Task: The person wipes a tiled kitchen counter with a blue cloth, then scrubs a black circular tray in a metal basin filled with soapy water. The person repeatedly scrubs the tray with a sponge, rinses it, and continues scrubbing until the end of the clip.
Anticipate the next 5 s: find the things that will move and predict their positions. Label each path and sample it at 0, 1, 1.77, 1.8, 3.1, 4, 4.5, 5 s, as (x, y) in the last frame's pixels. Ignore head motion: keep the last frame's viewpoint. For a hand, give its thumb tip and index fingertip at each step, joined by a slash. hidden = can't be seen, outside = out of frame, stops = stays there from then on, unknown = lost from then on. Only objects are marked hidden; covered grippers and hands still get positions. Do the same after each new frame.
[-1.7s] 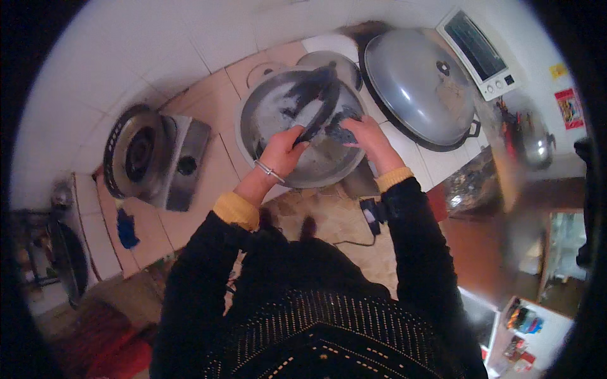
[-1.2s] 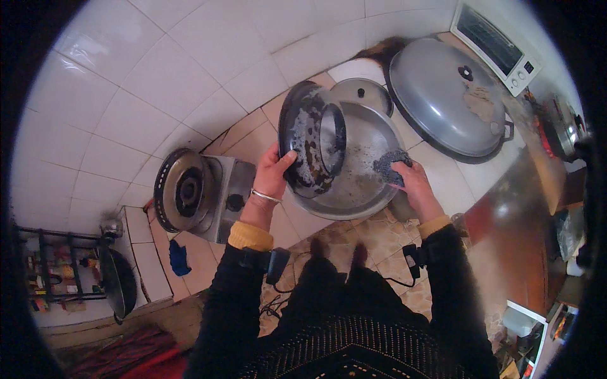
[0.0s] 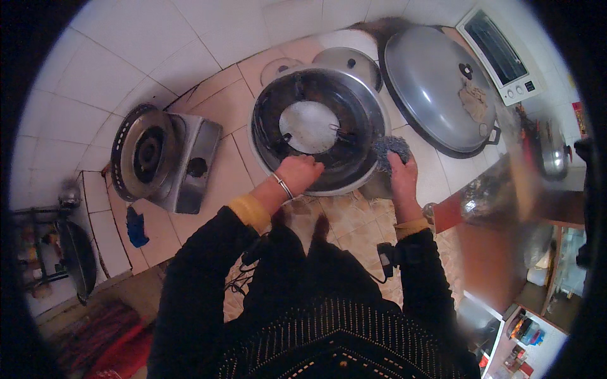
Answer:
black ring-shaped tray: (311, 128) (338, 131) (325, 121) (323, 120) (319, 120) (312, 126) stops
steel wool scrubber: (391, 152) (362, 156) (352, 148) (350, 147) (329, 164) (325, 159) (314, 167) (302, 176)
left hand: (310, 174)/(314, 169) (291, 139)/(274, 117) (274, 110)/(273, 87) (273, 110)/(272, 87) (272, 125)/(271, 95) (271, 129)/(267, 99) (270, 128)/(267, 99) (271, 132)/(266, 104)
right hand: (388, 152)/(390, 142) (363, 167)/(357, 148) (351, 158)/(352, 138) (350, 156)/(351, 136) (332, 174)/(326, 163) (326, 171)/(322, 153) (338, 172)/(331, 160) (308, 186)/(303, 172)

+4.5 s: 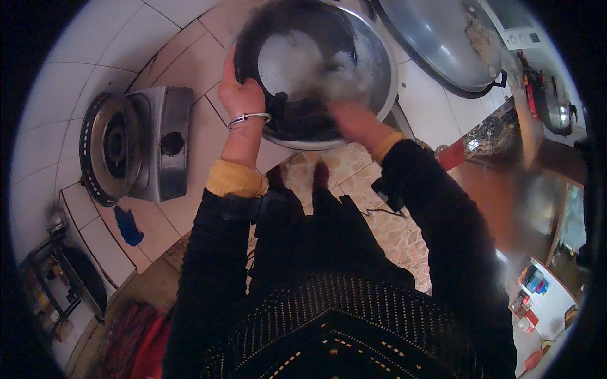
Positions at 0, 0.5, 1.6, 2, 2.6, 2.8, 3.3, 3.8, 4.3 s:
black ring-shaped tray: (294, 66) (294, 69) (299, 65) (293, 67) (285, 66) (284, 66) (278, 70) (282, 68) (287, 64)
steel wool scrubber: (305, 116) (292, 129) (328, 111) (311, 115) (326, 92) (303, 116) (319, 86) (301, 124) (295, 123)
left hand: (245, 80)/(236, 47) (248, 83)/(236, 53) (245, 69)/(238, 41) (242, 69)/(232, 43) (233, 72)/(223, 47) (232, 72)/(221, 47) (228, 78)/(216, 56) (229, 76)/(219, 52) (233, 66)/(223, 40)
right hand: (333, 118)/(325, 106) (301, 139)/(293, 123) (333, 121)/(324, 112) (313, 126)/(308, 117) (330, 106)/(323, 95) (310, 128)/(297, 108) (325, 101)/(316, 91) (314, 132)/(293, 115) (309, 135)/(292, 116)

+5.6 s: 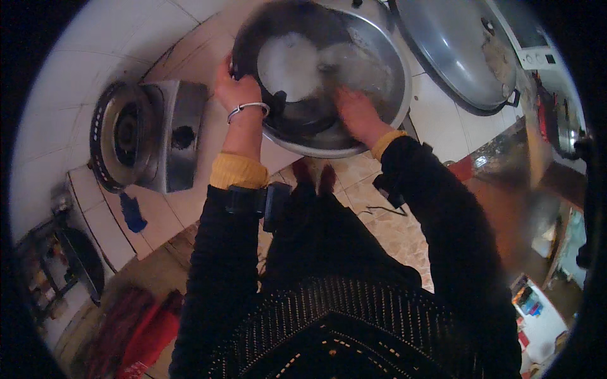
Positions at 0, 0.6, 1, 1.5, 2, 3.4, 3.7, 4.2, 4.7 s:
steel wool scrubber: hidden hidden (305, 127) (298, 106) (328, 130) (354, 68) (338, 83) (334, 131) (345, 103)
left hand: (242, 72)/(231, 52) (249, 76)/(237, 57) (243, 77)/(232, 57) (283, 80)/(244, 78) (250, 89)/(243, 86) (253, 97)/(241, 87) (256, 100)/(239, 85) (258, 96)/(240, 78) (260, 91)/(240, 75)
right hand: (342, 108)/(333, 95) (339, 127)/(321, 107) (317, 142)/(305, 119) (299, 123)/(301, 106) (339, 136)/(318, 122) (352, 79)/(346, 60) (339, 88)/(326, 69) (338, 133)/(324, 120) (348, 114)/(339, 101)

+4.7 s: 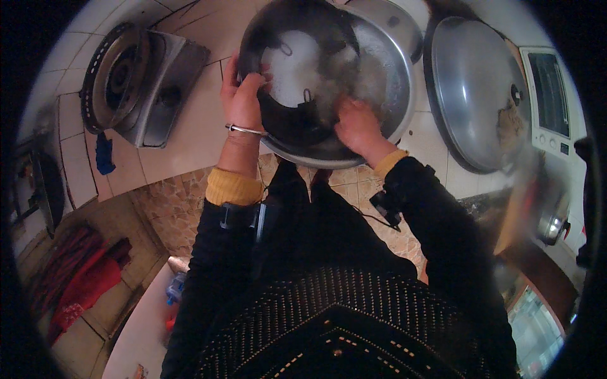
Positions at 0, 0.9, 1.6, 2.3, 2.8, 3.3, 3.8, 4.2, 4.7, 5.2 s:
black ring-shaped tray: (300, 72) (307, 69) (298, 81) (300, 83) (306, 81) (310, 78) (327, 85) (333, 83) stops
steel wool scrubber: (340, 113) (334, 130) (337, 89) (347, 99) (343, 123) (307, 128) (322, 131) (344, 142) (360, 132) (361, 137)
left hand: (258, 75)/(246, 52) (265, 70)/(254, 48) (255, 90)/(253, 69) (256, 89)/(253, 72) (260, 89)/(254, 67) (265, 90)/(256, 71) (285, 94)/(269, 72) (292, 84)/(279, 64) (294, 54)/(279, 50) (300, 44)/(280, 47)
right hand: (339, 125)/(335, 109) (339, 142)/(330, 121) (338, 97)/(337, 77) (354, 105)/(350, 95) (339, 124)/(340, 117) (314, 140)/(311, 134) (321, 136)/(317, 130) (349, 140)/(342, 132) (359, 136)/(351, 118) (366, 147)/(353, 129)

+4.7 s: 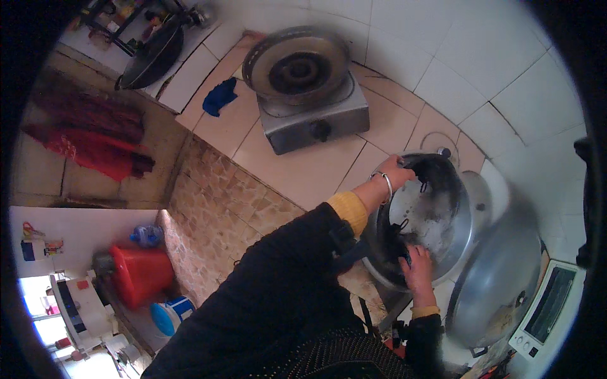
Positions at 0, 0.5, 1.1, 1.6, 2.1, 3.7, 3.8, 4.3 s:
black ring-shaped tray: (417, 213) (421, 216) (409, 203) stops
steel wool scrubber: (407, 258) (404, 261) (381, 241) (406, 241) (394, 243) (378, 241) (370, 237) (396, 251)
left hand: (413, 176)/(404, 163) (423, 175)/(406, 163) (391, 204)/(379, 186) (378, 187)/(379, 180) (375, 188)/(373, 182) (380, 197)/(381, 188) (381, 197)/(381, 188) (381, 188)/(385, 185)
right hand: (403, 260)/(409, 245) (401, 270)/(403, 253) (374, 245)/(380, 230) (398, 252)/(401, 239) (388, 255)/(389, 236) (379, 248)/(381, 234) (373, 245)/(375, 231) (392, 262)/(393, 252)

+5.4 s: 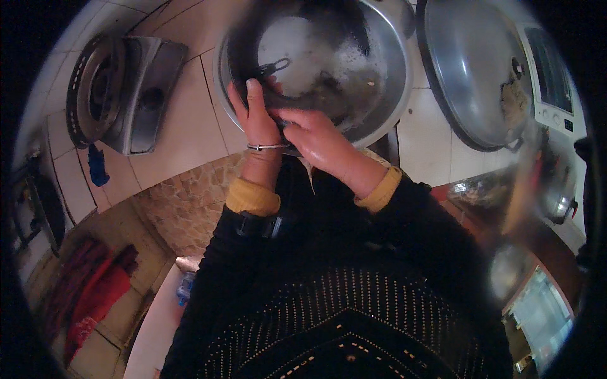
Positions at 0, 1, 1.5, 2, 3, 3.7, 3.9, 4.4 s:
steel wool scrubber: (285, 127) (284, 125) (331, 118) (296, 138) (325, 134) (346, 89) (347, 91) (344, 58)
left hand: (252, 80)/(249, 70) (250, 85)/(248, 74) (244, 75)/(237, 64) (242, 86)/(249, 79) (225, 71)/(246, 68) (259, 85)/(238, 71) (269, 79)/(249, 62) (242, 76)/(237, 64)
right hand: (286, 131)/(275, 116) (282, 129)/(264, 109) (334, 138)/(327, 124) (308, 144)/(290, 128) (335, 134)/(319, 130) (348, 97)/(344, 84) (346, 95)/(342, 84) (351, 73)/(342, 60)

